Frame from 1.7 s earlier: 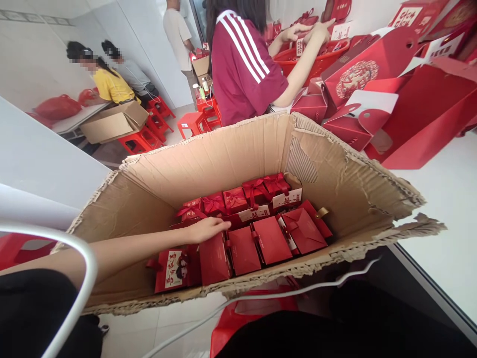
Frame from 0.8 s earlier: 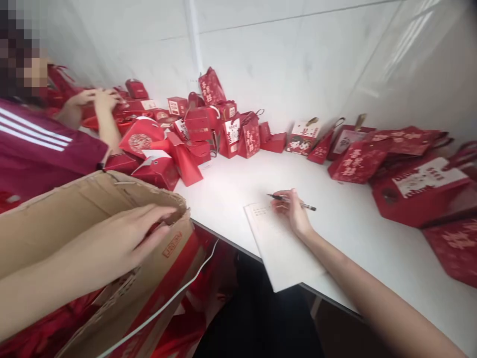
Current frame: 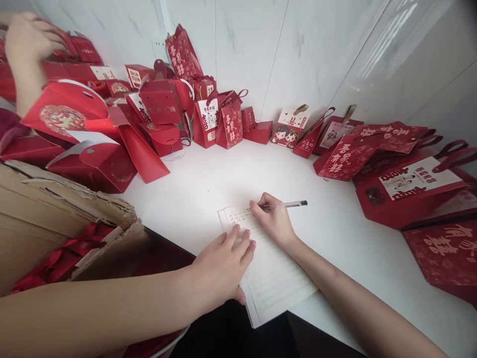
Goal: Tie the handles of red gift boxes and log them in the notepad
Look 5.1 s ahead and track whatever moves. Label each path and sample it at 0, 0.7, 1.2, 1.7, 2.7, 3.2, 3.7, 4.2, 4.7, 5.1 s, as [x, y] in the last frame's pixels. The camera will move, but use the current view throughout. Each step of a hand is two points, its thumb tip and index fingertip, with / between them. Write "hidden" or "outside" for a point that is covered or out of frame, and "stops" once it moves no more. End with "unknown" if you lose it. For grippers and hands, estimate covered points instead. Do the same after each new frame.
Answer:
clear pen with black cap: [283, 205] [282, 201] [289, 198] [299, 199] [359, 117] [279, 165] [298, 194] [280, 181] [258, 199] [268, 210]
red floral gift box: [347, 156] [347, 156] [347, 156] [347, 156] [333, 153] [263, 182] [250, 212] [249, 213] [239, 210] [234, 223]
left hand: [249, 302]/[252, 243] [249, 305]/[254, 245] [249, 304]/[254, 245] [243, 268]/[253, 241] [243, 263]/[254, 239] [249, 208]/[238, 181] [246, 194]/[244, 192] [247, 189]/[242, 191] [247, 213]/[256, 186] [233, 180]/[237, 180]
right hand: [253, 203]/[262, 211] [256, 208]/[266, 215] [261, 204]/[272, 212] [297, 173]/[288, 176] [362, 136]/[347, 136] [293, 145]/[268, 148] [283, 183]/[277, 170] [275, 166]/[262, 153] [241, 185]/[245, 185] [261, 186]/[234, 184]

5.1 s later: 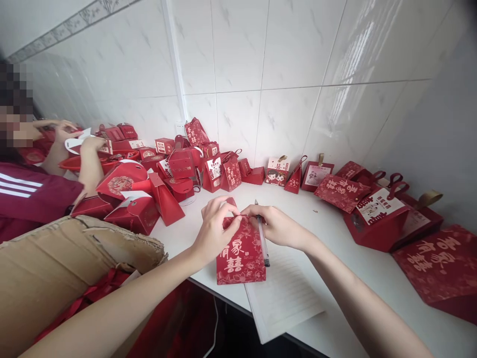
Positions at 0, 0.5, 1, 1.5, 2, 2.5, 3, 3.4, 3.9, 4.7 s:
red floral gift box: [241, 252] [241, 252] [241, 253] [242, 254] [242, 254] [242, 255] [242, 255] [243, 255] [245, 254] [188, 218]
left hand: [237, 217]/[240, 217] [235, 218]/[238, 211] [238, 216]/[243, 214] [236, 222]/[247, 206] [234, 222]/[247, 205] [233, 224]/[248, 205] [234, 224]/[249, 206] [236, 225]/[249, 206] [237, 224]/[236, 193] [174, 208]/[172, 221]
right hand: [256, 220]/[238, 219] [249, 218]/[244, 225] [248, 220]/[246, 225] [247, 223]/[247, 227] [249, 223]/[248, 227] [248, 221]/[251, 227] [250, 225]/[253, 229] [252, 227]/[256, 230] [250, 224]/[249, 228] [260, 230]/[261, 232]

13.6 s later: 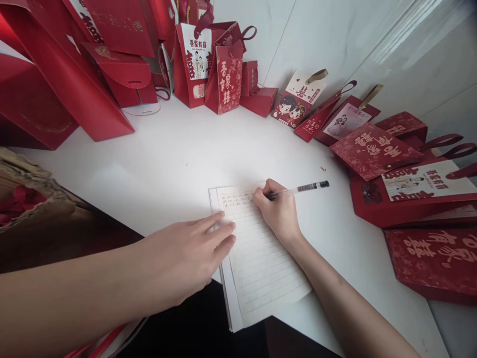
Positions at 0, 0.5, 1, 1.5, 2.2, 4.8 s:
clear pen with black cap: [300, 189] [300, 191] [295, 186] [293, 186] [296, 186] [276, 204]
red floral gift box: [374, 151] [374, 151] [374, 151] [374, 151] [374, 151] [333, 134]
left hand: [208, 277]/[218, 260] [210, 276]/[223, 257] [209, 274]/[231, 243] [210, 272]/[231, 243] [213, 269]/[230, 250] [200, 285]/[230, 244]
right hand: [259, 192]/[270, 203] [263, 191]/[276, 201] [258, 190]/[266, 201] [258, 191]/[267, 201] [259, 192]/[268, 202] [311, 147]/[313, 131]

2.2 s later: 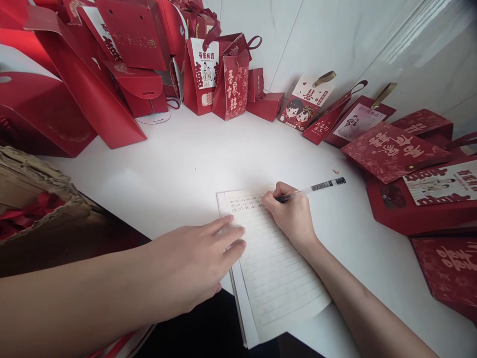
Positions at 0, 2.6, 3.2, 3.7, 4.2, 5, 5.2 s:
clear pen with black cap: [309, 189] [288, 208] stops
red floral gift box: [393, 151] [345, 135] [350, 142] [348, 150] [444, 122] [210, 206] [211, 205]
left hand: [223, 277]/[240, 257] [210, 294]/[241, 250] [214, 293]/[241, 250] [213, 280]/[241, 250] [223, 272]/[236, 253] [219, 151]/[206, 150] [215, 157]/[196, 142]
right hand: [269, 196]/[279, 207] [323, 149]/[323, 132] [336, 147]/[326, 149] [335, 157]/[337, 163] outside [253, 101]/[245, 124] [243, 118]/[249, 145]

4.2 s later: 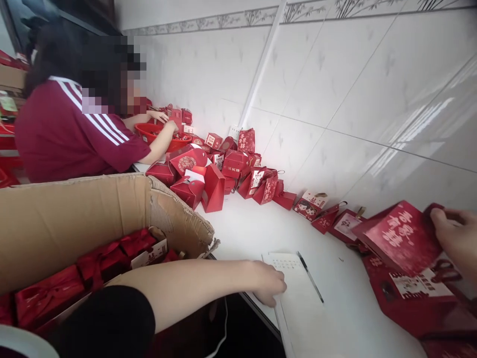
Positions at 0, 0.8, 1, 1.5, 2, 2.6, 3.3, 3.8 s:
red floral gift box: [399, 238] [284, 255] [287, 253] [283, 259] [281, 258] [281, 258] [281, 258] [278, 247]
left hand: [274, 309]/[280, 300] [290, 231]/[283, 229] [288, 233]/[283, 227] [283, 232]/[292, 230] [277, 237]/[290, 230] [277, 234]/[291, 229] [274, 243]/[290, 225] [272, 231]/[273, 240]
right hand: [433, 207]/[419, 208] [306, 223]/[299, 225] [303, 226]/[300, 231] [292, 235]/[289, 235] [288, 239]/[288, 241] [289, 240]/[282, 241] [292, 243]/[284, 242] [307, 219]/[292, 225]

